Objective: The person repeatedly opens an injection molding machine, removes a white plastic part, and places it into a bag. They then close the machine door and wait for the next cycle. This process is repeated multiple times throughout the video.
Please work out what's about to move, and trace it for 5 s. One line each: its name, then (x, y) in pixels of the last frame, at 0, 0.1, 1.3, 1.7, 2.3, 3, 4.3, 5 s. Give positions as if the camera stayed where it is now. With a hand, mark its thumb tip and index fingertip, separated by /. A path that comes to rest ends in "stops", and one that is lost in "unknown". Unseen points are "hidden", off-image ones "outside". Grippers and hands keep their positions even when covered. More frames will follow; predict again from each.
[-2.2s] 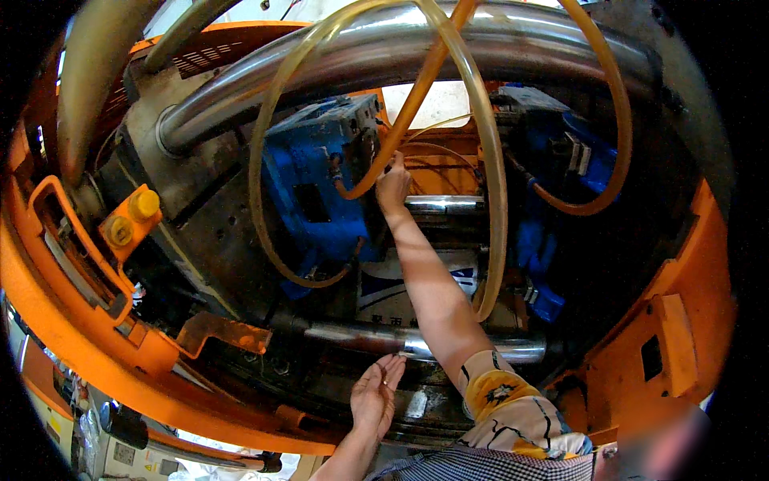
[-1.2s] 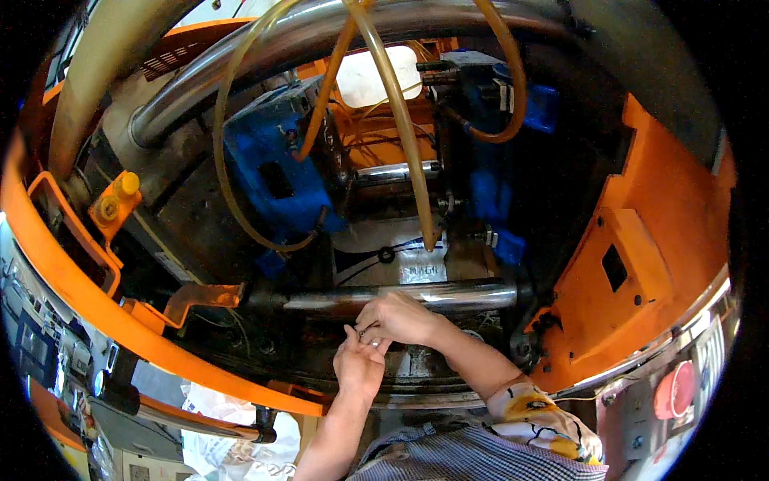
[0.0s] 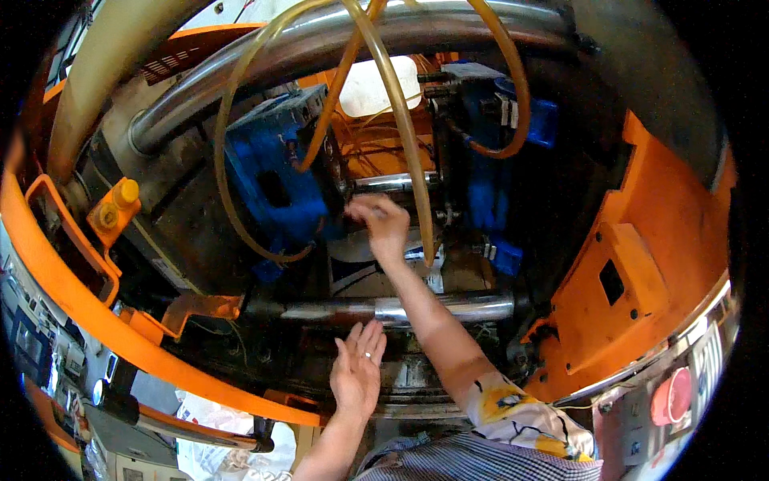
orange sliding machine door: (120, 337) (120, 337) (120, 337) (120, 337) (120, 337) (212, 296) (231, 374) (231, 374)
left hand: (339, 339)/(366, 322) (349, 351)/(372, 333) unknown
right hand: (364, 204)/(362, 200) (358, 150)/(356, 143) (334, 126)/(344, 113) (337, 127)/(345, 113) (334, 148)/(347, 119) (442, 442)/(450, 440) (369, 469)/(371, 464) outside

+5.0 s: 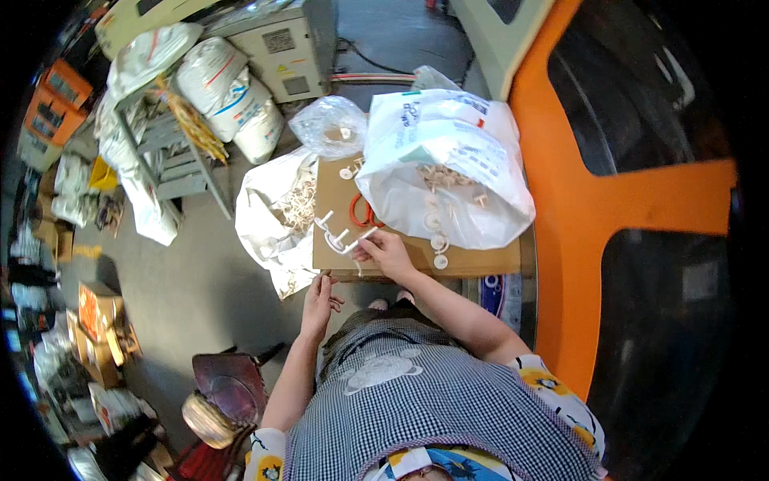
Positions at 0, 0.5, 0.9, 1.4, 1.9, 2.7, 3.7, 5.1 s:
white plastic runner with round parts: (344, 242) (382, 297) (393, 286) (399, 270) (398, 231) (385, 250) (370, 258) hidden
left hand: (328, 278)/(335, 278) (371, 300)/(375, 309) (383, 291)/(385, 287) (385, 277)/(388, 272) (383, 258)/(386, 246) (378, 254)/(381, 265) (367, 267)/(374, 275) (278, 239)/(278, 237)
right hand: (361, 244)/(359, 244) (404, 259)/(392, 245) (420, 266)/(415, 265) (431, 244)/(416, 247) (420, 210)/(424, 223) (401, 231)/(391, 210) (378, 234)/(368, 218) (464, 198)/(465, 194)

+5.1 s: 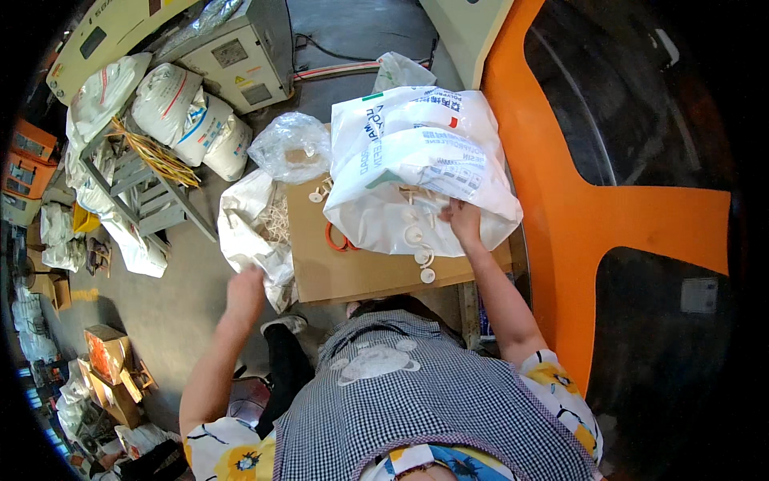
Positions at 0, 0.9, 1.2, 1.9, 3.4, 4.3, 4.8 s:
white plastic runner with round parts: (419, 247) (384, 250) (365, 276) (333, 317) (311, 306) (310, 325) (335, 316)
left hand: (259, 282)/(259, 279) (372, 272)/(371, 247) (357, 281)/(372, 289) (313, 307)/(341, 340) (304, 302)/(311, 332) (303, 323)/(312, 348) (316, 303)/(333, 342)
right hand: (443, 203)/(444, 197) (403, 221)/(390, 217) (399, 223)/(386, 212) (362, 284)/(331, 236) (334, 269)/(321, 251) (316, 285)/(310, 267) (339, 259)/(342, 252)

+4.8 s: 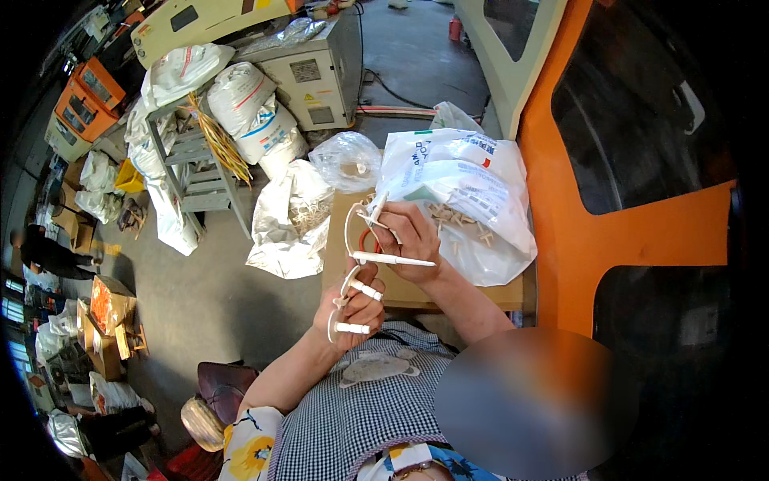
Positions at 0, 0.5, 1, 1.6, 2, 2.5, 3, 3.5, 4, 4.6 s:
orange sliding machine door: (625, 253) (625, 253) (625, 253) (625, 253) hidden hidden (668, 91) (636, 90) (676, 275) (679, 307)
white plastic runner with round parts: (361, 265) (376, 285) (346, 242) hidden hidden hidden hidden hidden hidden hidden
white plastic runner with round parts: hidden hidden hidden hidden hidden hidden (718, 337) (713, 317) (617, 388) (480, 247)
left hand: (347, 257)/(351, 292) (363, 299)/(350, 294) (348, 259)/(342, 260) (382, 248)/(372, 234) (475, 309)/(484, 299) (579, 451)/(589, 440) (608, 335)/(598, 335) (604, 300)/(599, 291) (601, 322)/(604, 307) (425, 244)/(432, 248)
right hand: (375, 227)/(380, 217) (400, 258)/(401, 270) (450, 225)/(452, 221) outside outside (581, 480)/(589, 474) (711, 333)/(709, 331) (713, 336)/(710, 330) (621, 419)/(622, 417) (465, 263)/(475, 248)

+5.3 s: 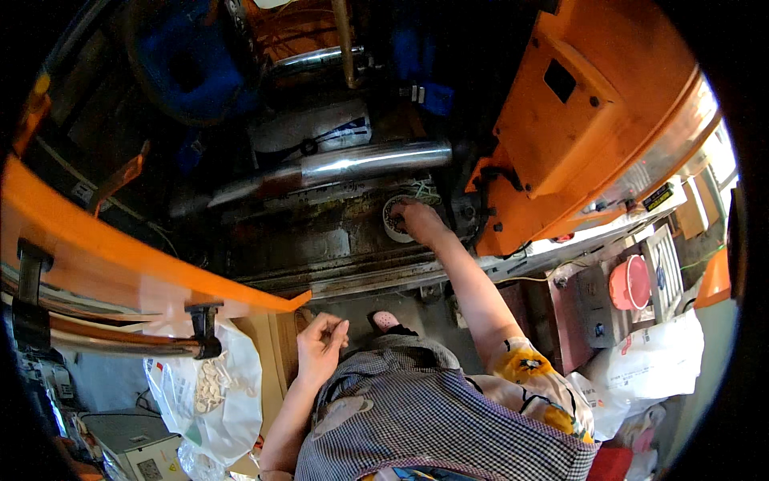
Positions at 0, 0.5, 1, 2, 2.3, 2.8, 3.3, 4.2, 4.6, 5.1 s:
small metal inserts: hidden hidden (375, 227) (308, 228) (305, 226) (280, 201) (279, 207) (287, 214) (290, 211) (286, 202)
left hand: (343, 324)/(342, 329) (370, 223)/(375, 234) (360, 208)/(372, 207) (301, 216)/(309, 206) (295, 214)/(303, 204) (267, 199)/(283, 199) (260, 198)/(281, 194) (276, 207)/(294, 206) (280, 208)/(288, 204) (272, 198)/(293, 204)
right hand: (409, 220)/(396, 212) (403, 215)/(403, 209) (379, 223)/(375, 214) (262, 64)/(264, 63) (284, 70)/(284, 62) (273, 182)/(273, 176) (265, 130)/(263, 131) (257, 54)/(257, 43) (258, 86)/(256, 72) (287, 187)/(283, 183)

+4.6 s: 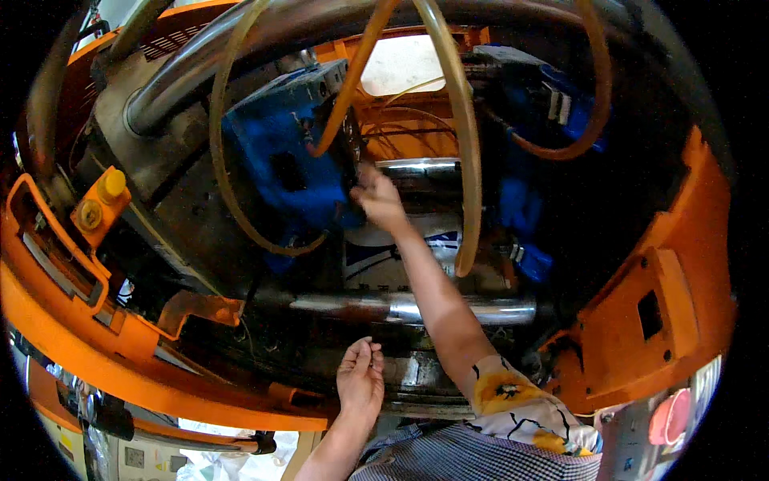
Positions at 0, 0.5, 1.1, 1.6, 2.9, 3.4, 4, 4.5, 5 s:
left hand: (361, 344)/(369, 341) (355, 336)/(374, 346) (358, 349)/(376, 352) (360, 349)/(376, 352) (339, 344)/(366, 345) (352, 359)/(376, 361) (350, 360)/(373, 362) (369, 374)/(376, 374) (451, 380)/(454, 376)
right hand: (358, 201)/(358, 184) (372, 334)/(369, 326) (353, 132)/(352, 122) (357, 133)/(363, 118) (356, 286)/(351, 288) (350, 109)/(354, 108) (345, 108)/(346, 107) (348, 132)/(347, 113) (510, 355)/(505, 346)

